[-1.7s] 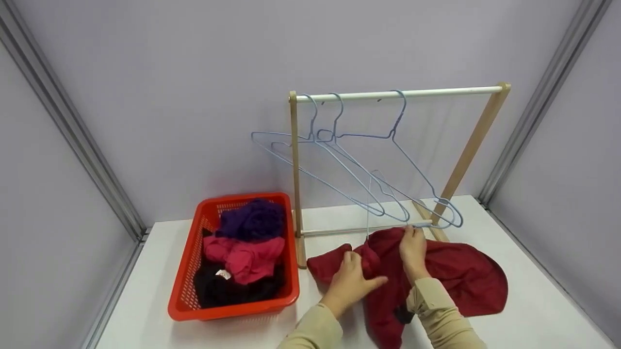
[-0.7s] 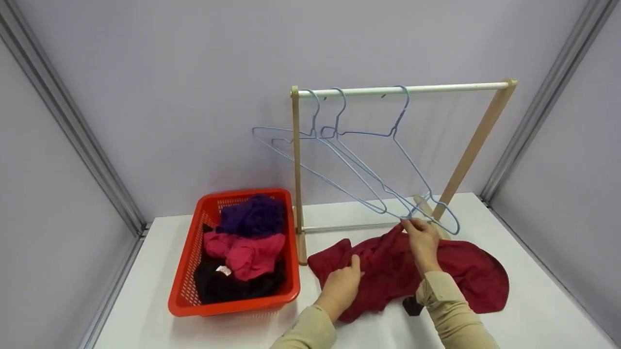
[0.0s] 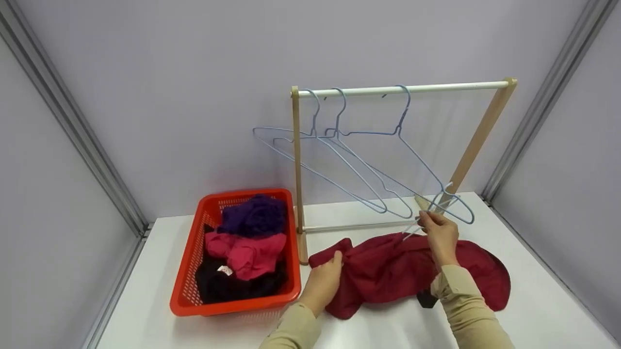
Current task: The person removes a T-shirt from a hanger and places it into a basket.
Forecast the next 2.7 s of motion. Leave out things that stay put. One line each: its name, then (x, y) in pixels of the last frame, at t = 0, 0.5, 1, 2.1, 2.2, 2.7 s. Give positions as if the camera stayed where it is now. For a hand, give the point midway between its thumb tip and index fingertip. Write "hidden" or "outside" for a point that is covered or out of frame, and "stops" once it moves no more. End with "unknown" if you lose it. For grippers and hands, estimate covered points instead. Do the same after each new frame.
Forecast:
dark red T-shirt: (400, 270) (394, 274) (390, 283) (398, 288) (394, 286) hidden
light blue wire hanger: (425, 221) (429, 231) (429, 240) (441, 247) (441, 246) hidden
left hand: (341, 258) (327, 243) (354, 268) (360, 295) (360, 288) unknown
right hand: (421, 210) (435, 216) (433, 221) (438, 222) (439, 222) unknown

